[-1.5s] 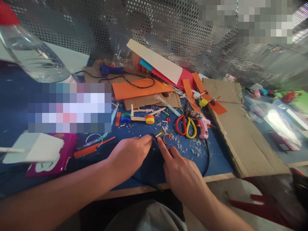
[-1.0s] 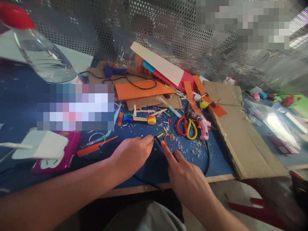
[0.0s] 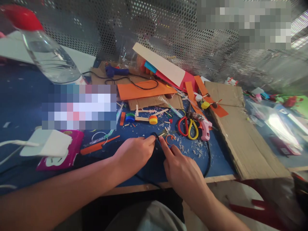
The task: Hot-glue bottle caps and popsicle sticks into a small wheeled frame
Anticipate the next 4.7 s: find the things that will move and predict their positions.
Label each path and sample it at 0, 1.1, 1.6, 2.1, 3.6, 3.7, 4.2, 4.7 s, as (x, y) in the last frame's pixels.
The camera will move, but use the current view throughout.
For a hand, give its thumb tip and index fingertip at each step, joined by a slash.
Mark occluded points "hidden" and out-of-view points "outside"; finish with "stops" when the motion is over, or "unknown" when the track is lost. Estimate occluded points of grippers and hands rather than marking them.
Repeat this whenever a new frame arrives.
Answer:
right hand: (169, 158)/(160, 138) (171, 159)/(161, 139) (172, 161)/(162, 141) (173, 163)/(163, 142) (171, 162)/(162, 141) (171, 163)/(162, 141) (173, 165)/(163, 143) (175, 170)/(163, 147)

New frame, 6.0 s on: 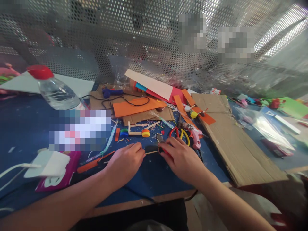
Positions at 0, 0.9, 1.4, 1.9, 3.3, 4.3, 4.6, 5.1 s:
long thin wooden stick: (148, 153) (137, 153) (138, 154) (137, 158) (135, 160) (135, 160) (136, 159) (132, 157)
left hand: (143, 153)/(142, 158) (147, 153)/(148, 154) (147, 153)/(148, 154) (148, 158)/(148, 161) (146, 165)/(149, 166) (146, 164)/(149, 168) (148, 163)/(150, 167) (148, 156)/(147, 159)
right hand: (162, 151)/(158, 145) (156, 156)/(156, 163) (156, 158)/(153, 161) (153, 162)/(157, 169) (154, 165)/(163, 172) (154, 165)/(164, 172) (156, 165)/(162, 175) (152, 161)/(158, 169)

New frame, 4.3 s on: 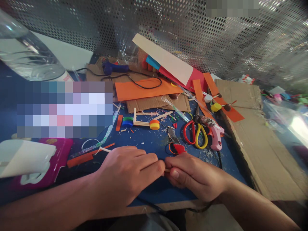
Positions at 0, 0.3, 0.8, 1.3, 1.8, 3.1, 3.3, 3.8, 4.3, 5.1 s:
long thin wooden stick: (140, 162) (141, 162) (136, 156) (135, 157) (134, 158) (134, 153) (134, 152) (133, 152) (127, 150) (130, 149)
left hand: (155, 170)/(158, 173) (159, 170)/(160, 173) (158, 159)/(155, 161) (152, 162)/(158, 158) (152, 167)/(156, 163) (150, 154)/(152, 156) (151, 154)/(152, 157) (152, 153)/(153, 156) (153, 153)/(154, 153) (156, 156)/(155, 158)
right hand: (169, 177)/(180, 184) (172, 177)/(177, 189) (163, 165)/(170, 175) (164, 158)/(167, 167) (165, 160)/(166, 167) (161, 158)/(163, 162) (164, 158)/(163, 158) (167, 155)/(164, 158) (175, 151)/(166, 152) (169, 157)/(162, 155)

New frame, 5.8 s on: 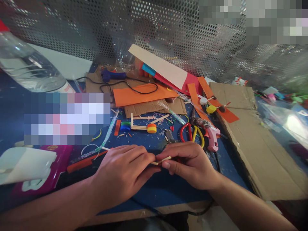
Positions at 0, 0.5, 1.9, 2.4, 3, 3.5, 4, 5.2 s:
red and black utility knife: (181, 159) (181, 159) (165, 167) (163, 167) (162, 167) (161, 166) (161, 166) (159, 163)
long thin wooden stick: (130, 156) (125, 153) (126, 150) (126, 151) stops
short wooden stick piece: (165, 159) (153, 162) stops
left hand: (158, 166)/(153, 163) (150, 157)/(148, 162) (142, 157)/(150, 159) (141, 157)/(148, 160) (143, 158)/(148, 160) (143, 159)/(148, 161) (143, 160)/(148, 163) (141, 157)/(149, 160)
right hand: (160, 165)/(155, 162) (171, 143)/(168, 140) (174, 186)/(158, 157) (172, 184)/(157, 156) (173, 187)/(156, 159) (172, 185)/(156, 160) (170, 186)/(155, 162) (170, 187)/(155, 159)

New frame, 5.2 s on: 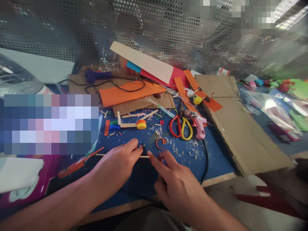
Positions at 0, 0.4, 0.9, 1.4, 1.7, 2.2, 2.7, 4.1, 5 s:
red and black utility knife: (150, 157) (150, 154) (158, 159) (171, 166) (171, 169) (166, 177) (166, 171) (154, 169) (151, 170)
long thin wooden stick: (119, 151) (120, 151) (120, 151) (117, 157) (117, 160) (120, 164) (118, 159) (142, 155) (142, 155)
short wooden stick piece: (144, 157) (144, 157) (144, 157) (144, 153) (145, 151) (145, 151) (142, 147) (137, 142) (137, 142)
left hand: (134, 154)/(142, 156) (133, 153)/(142, 154) (134, 152)/(140, 155) (139, 155)/(144, 151) (139, 154)/(143, 157) (140, 160)/(143, 163) (138, 150)/(140, 152) (137, 157)/(141, 159) (136, 156)/(141, 161)
right hand: (162, 178)/(147, 154) (162, 174)/(147, 151) (171, 179)/(153, 155) (177, 174)/(161, 153) (179, 179)/(161, 156) (177, 192)/(159, 166) (174, 184)/(158, 158) (166, 190)/(149, 164) (160, 189)/(147, 164)

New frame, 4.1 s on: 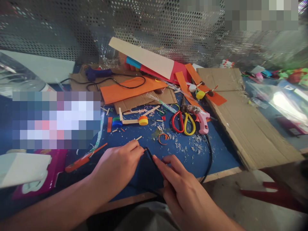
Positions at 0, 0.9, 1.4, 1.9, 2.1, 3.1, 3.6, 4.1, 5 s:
red and black utility knife: (156, 164) (154, 164) (152, 160) (151, 158) (154, 162) (176, 158) (176, 158) (176, 158) (158, 159)
left hand: (139, 152)/(144, 154) (138, 151)/(143, 156) (138, 152)/(142, 158) (139, 152)/(141, 161) (140, 151)/(141, 159) (140, 149)/(139, 152) (139, 149)/(139, 152) (139, 147)/(138, 152) (138, 149)/(142, 153)
right hand: (168, 183)/(151, 159) (163, 182)/(149, 159) (163, 179)/(149, 157) (163, 176)/(149, 155) (165, 180)/(150, 158) unknown

